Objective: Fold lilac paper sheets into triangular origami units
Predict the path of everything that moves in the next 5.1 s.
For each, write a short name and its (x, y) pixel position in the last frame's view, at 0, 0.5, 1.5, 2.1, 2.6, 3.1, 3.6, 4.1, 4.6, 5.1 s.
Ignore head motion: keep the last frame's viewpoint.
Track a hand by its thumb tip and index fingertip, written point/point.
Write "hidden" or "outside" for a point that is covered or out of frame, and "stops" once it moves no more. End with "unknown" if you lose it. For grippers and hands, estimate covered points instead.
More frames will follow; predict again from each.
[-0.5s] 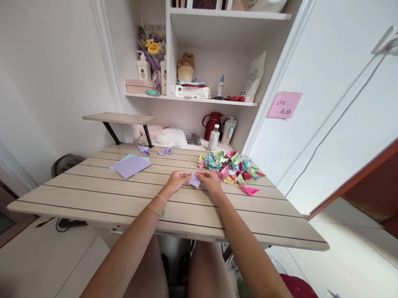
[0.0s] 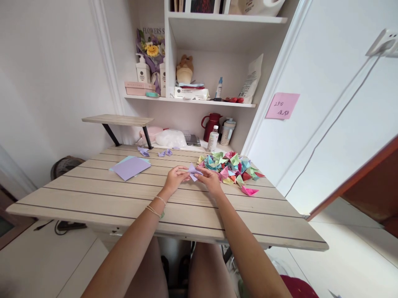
right hand: (197, 176)/(196, 168) (198, 175)/(197, 174) (194, 176)/(197, 178) (198, 173)/(197, 173) (199, 174)/(199, 173) (199, 174)/(198, 173) (195, 176)/(194, 172) (194, 178)/(194, 177) (196, 175)/(193, 176) (195, 178)/(193, 173)

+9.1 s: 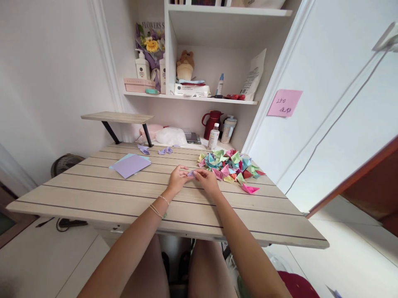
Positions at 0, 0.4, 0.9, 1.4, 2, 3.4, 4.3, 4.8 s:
left hand: (194, 179)/(189, 171) (195, 177)/(194, 172) (193, 176)/(194, 174) (191, 178)/(195, 174) (191, 177)/(195, 173) (191, 174)/(193, 172) (191, 171)/(190, 165) (188, 169)/(192, 165)

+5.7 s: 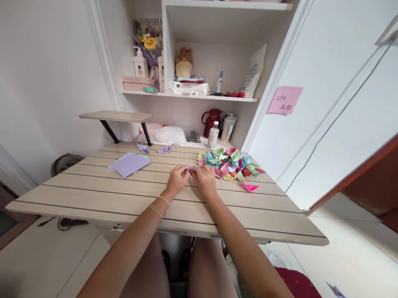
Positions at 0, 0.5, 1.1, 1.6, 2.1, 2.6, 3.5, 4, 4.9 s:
left hand: (188, 172)/(193, 168) (192, 172)/(194, 167) (192, 172)/(195, 170) (193, 174)/(198, 171) (190, 168)/(192, 169) (190, 168)/(191, 167) (183, 165)/(186, 165) (186, 166)/(186, 166) (190, 171)/(190, 170)

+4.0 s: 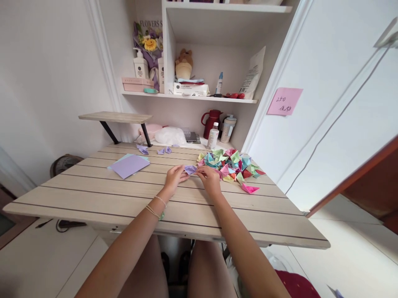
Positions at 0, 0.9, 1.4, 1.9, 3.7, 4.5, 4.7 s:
small folded lilac origami piece: (190, 170) (191, 177) (191, 178) (191, 181) (151, 150) stops
lilac paper sheet: (129, 166) (129, 166) (129, 166) (129, 166) hidden (187, 166) (184, 163)
left hand: (186, 167)/(186, 167) (190, 172)/(191, 171) (193, 174)/(193, 175) (193, 175)/(192, 176) unknown
right hand: (197, 173)/(196, 172) (196, 179)/(195, 174) (195, 178)/(194, 178) (195, 177)/(194, 177) (192, 172)/(188, 180) (198, 170)/(197, 163) (199, 174)/(198, 160)

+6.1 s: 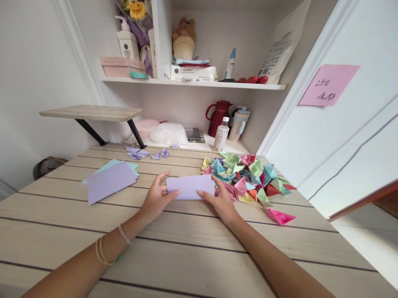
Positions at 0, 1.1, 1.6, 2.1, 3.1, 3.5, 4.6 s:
lilac paper sheet: (190, 187) (189, 210) (184, 219) (189, 217) (189, 216) (188, 216) hidden
left hand: (180, 192)/(173, 176) (187, 201)/(187, 204) (183, 203)/(182, 197) (180, 228)/(184, 194) unknown
right hand: (202, 192)/(204, 178) (198, 196)/(199, 182) (189, 216)/(181, 202) (195, 217)/(183, 204) (193, 217)/(182, 203) unknown

